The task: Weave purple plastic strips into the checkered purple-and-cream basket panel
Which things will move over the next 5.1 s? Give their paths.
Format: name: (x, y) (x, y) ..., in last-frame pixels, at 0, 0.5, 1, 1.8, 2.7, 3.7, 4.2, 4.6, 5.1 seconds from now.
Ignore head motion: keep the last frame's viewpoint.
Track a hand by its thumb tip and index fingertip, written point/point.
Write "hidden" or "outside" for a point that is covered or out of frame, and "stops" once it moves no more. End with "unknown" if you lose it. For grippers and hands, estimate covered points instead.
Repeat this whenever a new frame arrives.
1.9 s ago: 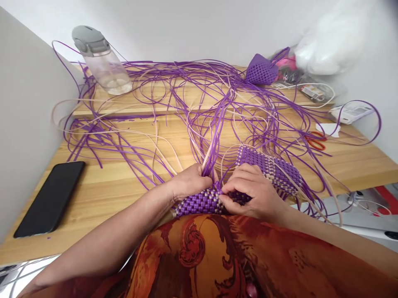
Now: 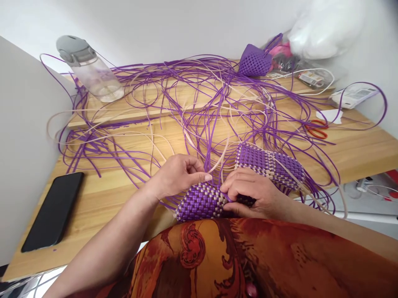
checkered purple-and-cream woven panel: (239, 180) (240, 177) (242, 172) (240, 166) (240, 167) (242, 173) (240, 175) stops
long purple plastic strip: hidden hidden (269, 175) (269, 173) (265, 172) (280, 169) (278, 182) (279, 181) (281, 184)
left hand: (211, 177)/(204, 176) (210, 168)/(201, 151) (212, 184)/(213, 183) (209, 182)/(211, 174) (207, 184)/(212, 182) (205, 180)/(213, 180) (211, 180)/(214, 179) stops
right hand: (228, 208)/(236, 203) (224, 203)/(228, 198) (225, 198)/(226, 198) (219, 194)/(224, 191) (216, 196)/(222, 191) (224, 135)/(229, 135) (212, 161)/(215, 157) (214, 175)/(214, 168) (216, 166)/(215, 167)

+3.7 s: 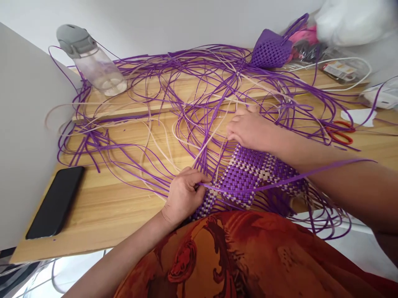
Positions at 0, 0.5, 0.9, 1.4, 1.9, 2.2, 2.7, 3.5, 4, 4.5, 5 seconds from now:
checkered purple-and-cream woven panel: (244, 179) (242, 181) (241, 181) (241, 182) (248, 176) (243, 172) (241, 171) (240, 175) (234, 174) stops
long purple plastic strip: (289, 180) (286, 194) (287, 192) (289, 197) (307, 241) (289, 210) (289, 202) (311, 185) (278, 185) (281, 192) (283, 199)
left hand: (203, 183)/(212, 184) (210, 184)/(213, 182) (211, 185)/(213, 181) (210, 187)/(211, 183) (216, 199)/(210, 172) (212, 196)/(208, 159) (215, 203)/(211, 174) (208, 177)/(211, 157) (203, 187)/(206, 182) (201, 186)/(203, 174) (210, 208)/(209, 174)
right hand: (228, 135)/(234, 134) (211, 163)/(216, 159) (214, 178)/(214, 170) (216, 169)/(216, 169) (218, 188)/(216, 160) (217, 191)/(215, 158) (222, 198)/(213, 160) (206, 183)/(197, 179) (215, 177)/(208, 176) (228, 184)/(221, 185) (242, 193)/(251, 156)

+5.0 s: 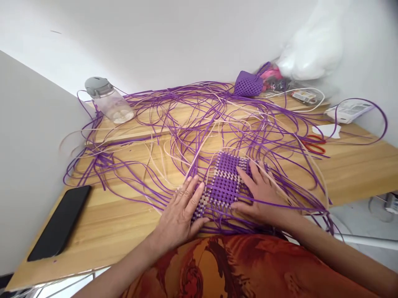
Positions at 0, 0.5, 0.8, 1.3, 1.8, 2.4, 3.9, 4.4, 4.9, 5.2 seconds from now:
checkered purple-and-cream woven panel: (224, 185) (213, 158) (216, 160) (223, 151) (225, 160) (226, 177) (224, 180) (224, 178) (224, 176) (223, 182)
left hand: (206, 219)/(202, 185) (200, 190)/(209, 175) (200, 188)/(209, 174) (213, 182)/(218, 168) (213, 192)/(221, 176) (208, 216)/(215, 197) (197, 194)/(187, 179) (196, 195)/(194, 183) (201, 194)/(206, 190) (202, 192)/(204, 188)
right hand: (235, 202)/(240, 168) (224, 169)/(215, 143) (235, 188)/(237, 158) (269, 154)/(258, 145) (277, 184)/(265, 164) (222, 194)/(216, 174) (215, 199)/(208, 184) (215, 208)/(208, 196) (212, 190)/(202, 180) (226, 151)/(215, 151)

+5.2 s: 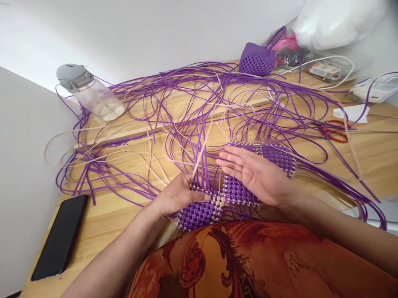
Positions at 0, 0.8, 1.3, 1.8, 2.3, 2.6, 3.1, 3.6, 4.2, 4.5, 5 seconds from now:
right hand: (239, 151)/(224, 150) (217, 177)/(220, 176) (219, 192)/(206, 187) (214, 203)/(213, 204) (223, 187)/(224, 187) (218, 197)/(220, 199) (229, 183)/(227, 187) (217, 192)/(223, 201) (214, 191)/(214, 196) (211, 192)/(208, 195) (210, 192)/(209, 195)

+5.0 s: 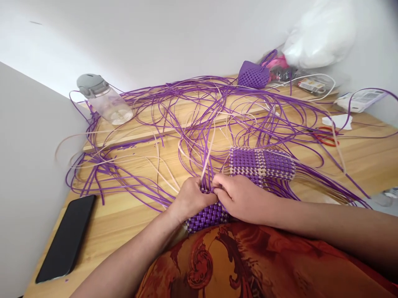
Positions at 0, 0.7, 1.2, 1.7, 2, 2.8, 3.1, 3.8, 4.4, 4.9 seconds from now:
left hand: (215, 196)/(217, 193) (223, 200)/(221, 193) (225, 198)/(224, 192) (220, 196)/(220, 193) (224, 197)/(221, 190) (223, 198)/(218, 183) (224, 198)/(219, 174) (224, 197)/(214, 173) (224, 194)/(224, 192) (225, 199)/(221, 198)
right hand: (218, 189)/(216, 192) (220, 191)/(217, 194) (223, 192)/(215, 197) (222, 192)/(217, 193) (226, 181)/(220, 182) (220, 180)/(215, 185) (218, 188)/(226, 191) (235, 195)/(234, 200) (234, 199)/(235, 205) (234, 206)/(237, 213)

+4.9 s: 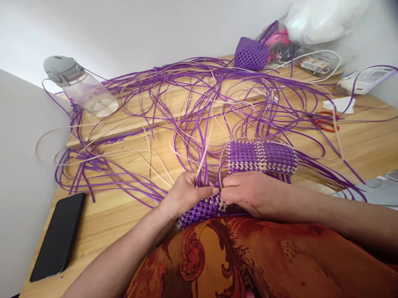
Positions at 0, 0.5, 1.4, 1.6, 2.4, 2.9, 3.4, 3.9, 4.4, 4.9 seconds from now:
right hand: (228, 198)/(232, 205) (235, 189)/(228, 191) (239, 223)/(229, 218) (229, 193)/(236, 197) (249, 211)/(251, 222) (232, 193)/(228, 197) (224, 199)/(231, 205) (221, 182)/(213, 182) (215, 181)/(211, 182) (232, 195)/(235, 200)

